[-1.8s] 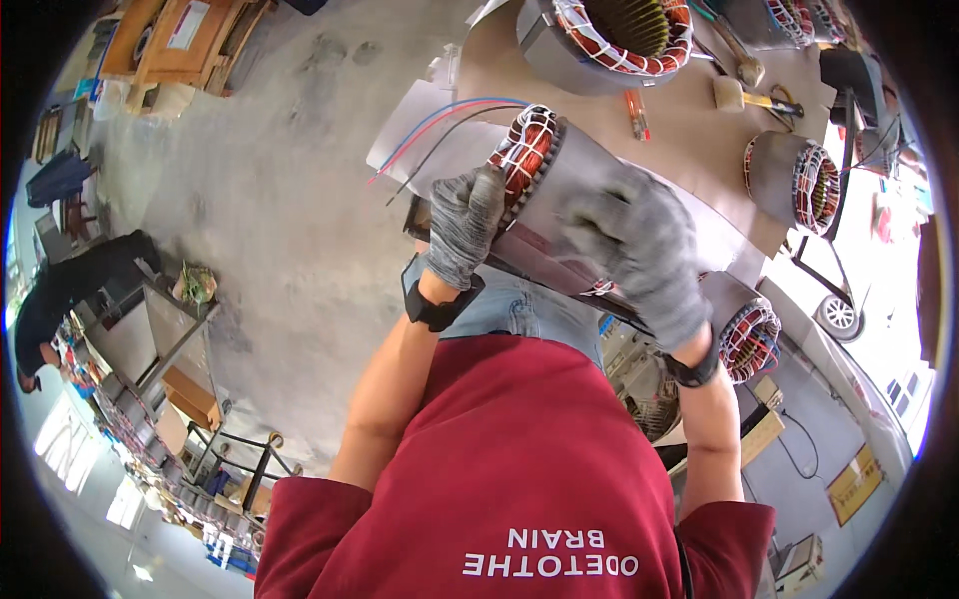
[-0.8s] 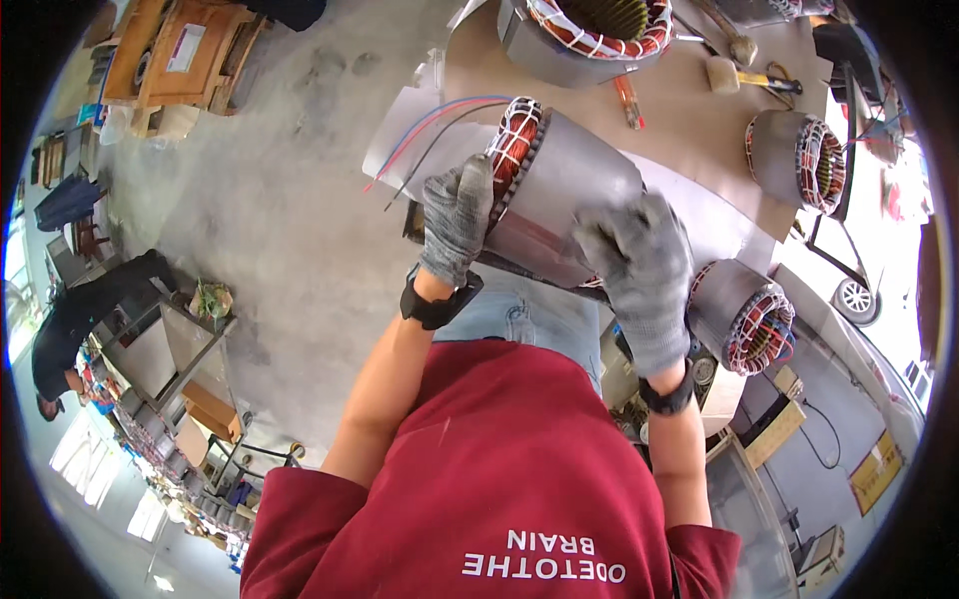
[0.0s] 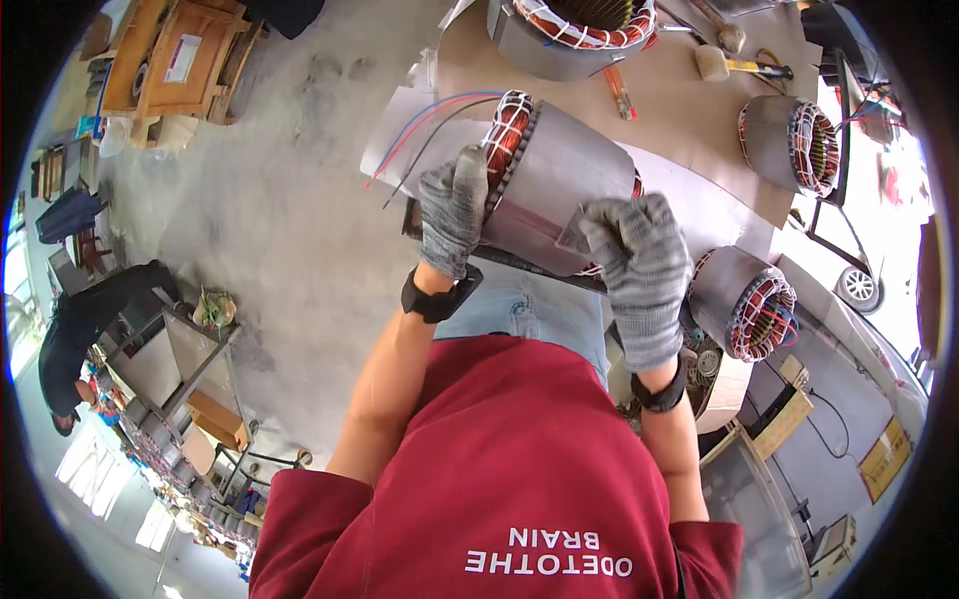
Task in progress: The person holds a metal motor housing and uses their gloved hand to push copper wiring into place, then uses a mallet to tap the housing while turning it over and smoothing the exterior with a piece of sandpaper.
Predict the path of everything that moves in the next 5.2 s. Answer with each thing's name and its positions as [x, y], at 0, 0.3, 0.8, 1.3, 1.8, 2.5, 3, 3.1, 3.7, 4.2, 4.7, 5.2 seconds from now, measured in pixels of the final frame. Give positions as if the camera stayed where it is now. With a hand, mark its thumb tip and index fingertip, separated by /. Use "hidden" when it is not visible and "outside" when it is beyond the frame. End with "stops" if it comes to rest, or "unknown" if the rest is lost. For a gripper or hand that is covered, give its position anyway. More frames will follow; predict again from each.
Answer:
copper-wound motor stator with lead wires: [554, 187] [561, 186] [556, 189] [546, 184] [540, 173] [552, 183] [551, 199] [553, 198] [552, 199] [541, 210] [553, 205] [548, 199]
gray sandpaper strip: hidden hidden hidden hidden [726, 227] [726, 227] [726, 227] [726, 227] [732, 212] [682, 188] [719, 184] [567, 157]
thin metal scraper blade: [575, 232] [584, 244] [565, 238] [695, 251] [743, 224] stops
left hand: [479, 148]/[486, 177] [477, 146]/[481, 170] [470, 161]/[466, 178] [457, 142]/[471, 137] [446, 194]/[444, 179] [467, 201]/[473, 192] [472, 221]/[479, 209] [476, 217]/[480, 209] [471, 232]/[479, 217] [471, 224]/[478, 210] [489, 219]/[491, 209] [494, 226]/[494, 228]
right hand: [588, 210]/[596, 200] [604, 227]/[614, 215] [590, 221]/[605, 216] [708, 270]/[721, 258] [571, 275]/[587, 253] [591, 272]/[591, 250] [592, 284]/[598, 263] [594, 282]/[602, 260] [695, 219]/[718, 206] [690, 230]/[714, 210] [721, 195]/[715, 195] [543, 231]/[563, 181]

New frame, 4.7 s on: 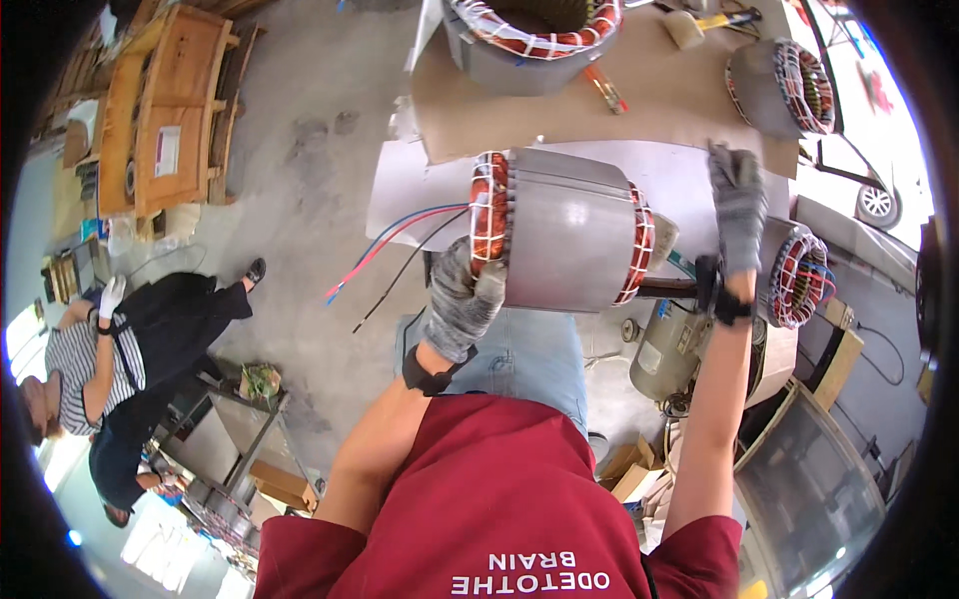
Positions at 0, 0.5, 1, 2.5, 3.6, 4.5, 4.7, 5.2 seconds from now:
copper-wound motor stator with lead wires: [563, 229] [557, 223] [566, 222] [561, 239] [542, 240] [542, 256] stops
gray sandpaper strip: [722, 156] [565, 182] hidden [665, 308] [593, 212] [603, 250] [602, 248] [597, 242]
left hand: [503, 260]/[504, 248] [510, 264]/[511, 266] [509, 258]/[510, 257] [496, 221]/[498, 248] [478, 243]/[483, 266] [471, 284]/[477, 257] [479, 272]/[481, 291] [491, 275]/[480, 283]
right hand: [728, 167]/[722, 168] [559, 264]/[566, 210] [552, 261]/[561, 204] [671, 308]/[662, 293] [581, 297]/[589, 254] [602, 284]/[600, 247] [592, 258]/[595, 221] [581, 262]/[585, 223]

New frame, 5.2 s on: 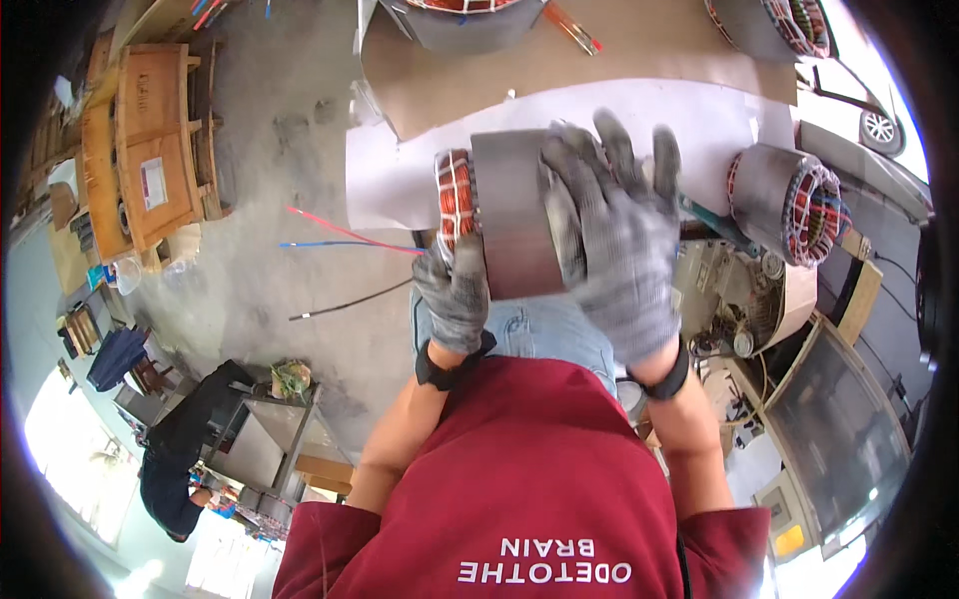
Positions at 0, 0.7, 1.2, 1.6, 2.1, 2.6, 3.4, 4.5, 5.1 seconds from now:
copper-wound motor stator with lead wires: [527, 213] [525, 210] [525, 168] [524, 202] [504, 190] [414, 214] [486, 130] [502, 154] [498, 211]
gray sandpaper strip: [571, 200] [562, 193] [607, 260] [644, 226] [698, 189] [681, 230] [687, 172] stops
left hand: [475, 247]/[467, 256] [458, 228]/[468, 254] [456, 232]/[456, 220] [440, 224]/[447, 188] [419, 212]/[410, 190] [406, 322]/[376, 283] [408, 234]/[371, 192] [369, 172]/[357, 161] [447, 272]/[432, 239]
right hand: [560, 220]/[557, 180] [574, 273]/[568, 225] [614, 251]/[600, 223] [664, 251]/[654, 228] [680, 198]/[722, 183] [664, 253]/[692, 239] [570, 243]/[588, 187] [579, 248]/[586, 207] [589, 245]/[578, 220]

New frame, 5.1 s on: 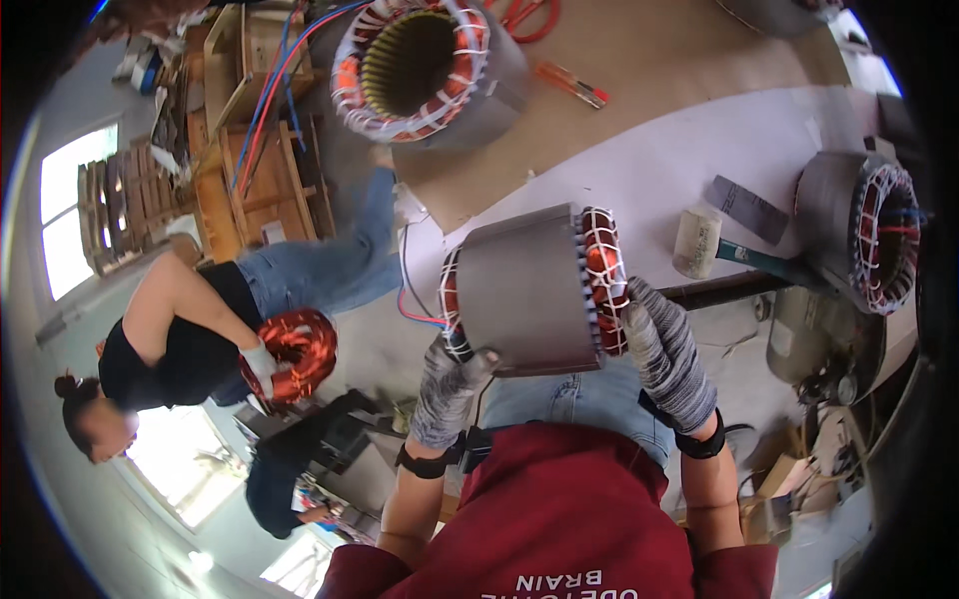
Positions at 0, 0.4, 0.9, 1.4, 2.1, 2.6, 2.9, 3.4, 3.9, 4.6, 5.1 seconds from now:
copper-wound motor stator with lead wires: [532, 291] [548, 278] [516, 305] [544, 296] [502, 265] [518, 285] [509, 271] [518, 291] [508, 257] [498, 313] [494, 317]
left hand: [485, 349]/[481, 316] [499, 306]/[488, 275] [464, 319]/[439, 289] [557, 408]/[577, 368] [433, 363]/[419, 309] [423, 364]/[435, 314] [400, 353]/[410, 304] [417, 384]/[432, 337] [425, 367]/[431, 321] [423, 409]/[430, 357] [401, 404]/[416, 352]
right hand: [626, 320]/[617, 292] [641, 304]/[617, 288] [606, 379]/[593, 356] [551, 210]/[537, 195] [595, 361]/[602, 313] [600, 377]/[604, 332] [600, 351]/[592, 307] [602, 383]/[596, 339] [595, 350]/[593, 310] [589, 390]/[584, 349] [584, 388]/[575, 354]

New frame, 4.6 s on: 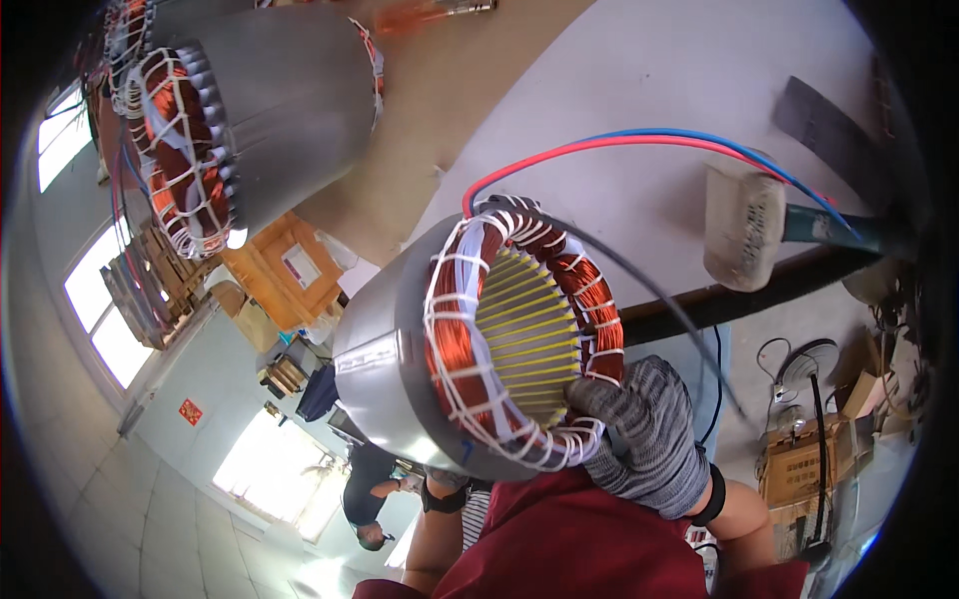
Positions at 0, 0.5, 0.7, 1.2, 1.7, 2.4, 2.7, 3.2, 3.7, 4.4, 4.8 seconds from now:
copper-wound motor stator with lead wires: [477, 340] [471, 348] [478, 346] [468, 318] [466, 309] [447, 291] [472, 311] [498, 355] [414, 286] [381, 255] [351, 328]
left hand: [424, 454]/[431, 387] [398, 456]/[412, 388] [408, 449]/[422, 381] [394, 454]/[412, 380] [366, 442]/[374, 370] [327, 418]/[348, 352] [395, 416]/[415, 356] [370, 305]/[427, 261] [367, 267]/[372, 226] [349, 278]/[302, 230] [399, 294]/[342, 249]
right hand: [595, 428]/[574, 389] [587, 430]/[559, 402] [591, 431]/[566, 398] [591, 395]/[575, 337] [594, 407]/[576, 361] [648, 303]/[634, 258] [631, 356]/[613, 299] [568, 437]/[568, 377] [454, 407]/[413, 366] [483, 320]/[479, 251] [282, 323]/[255, 260]

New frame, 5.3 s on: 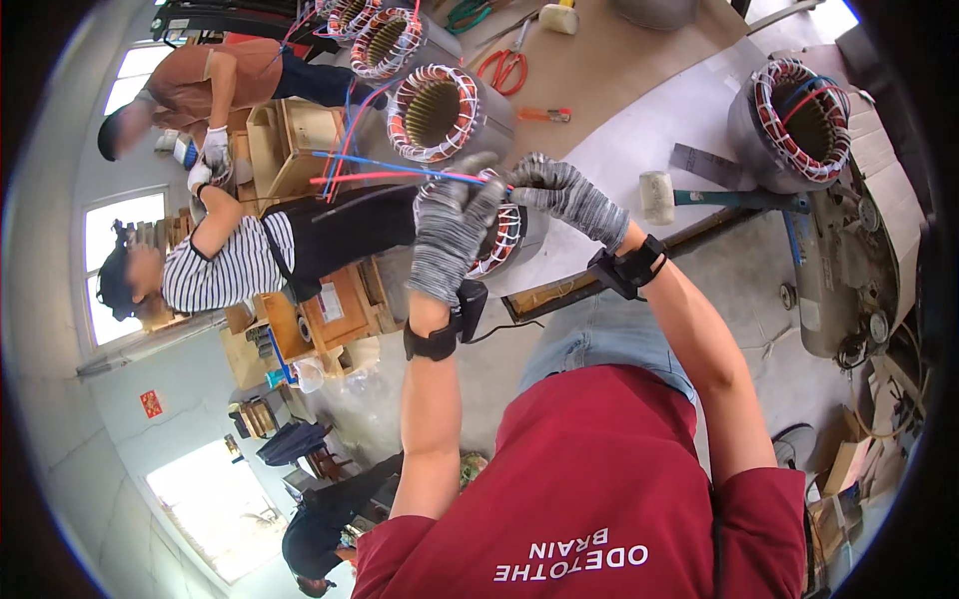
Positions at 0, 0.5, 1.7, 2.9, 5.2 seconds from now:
copper-wound motor stator with lead wires: [790, 124] [790, 124] [790, 124] [790, 124] [699, 169]
left hand: [489, 181]/[490, 169] [398, 193]/[417, 192] [446, 270]/[441, 249] [737, 186]/[734, 158] [617, 202]/[639, 191]
right hand: [520, 204]/[504, 186] [444, 206]/[430, 190] [493, 249]/[477, 212] [674, 197]/[661, 175] [765, 175]/[753, 171]

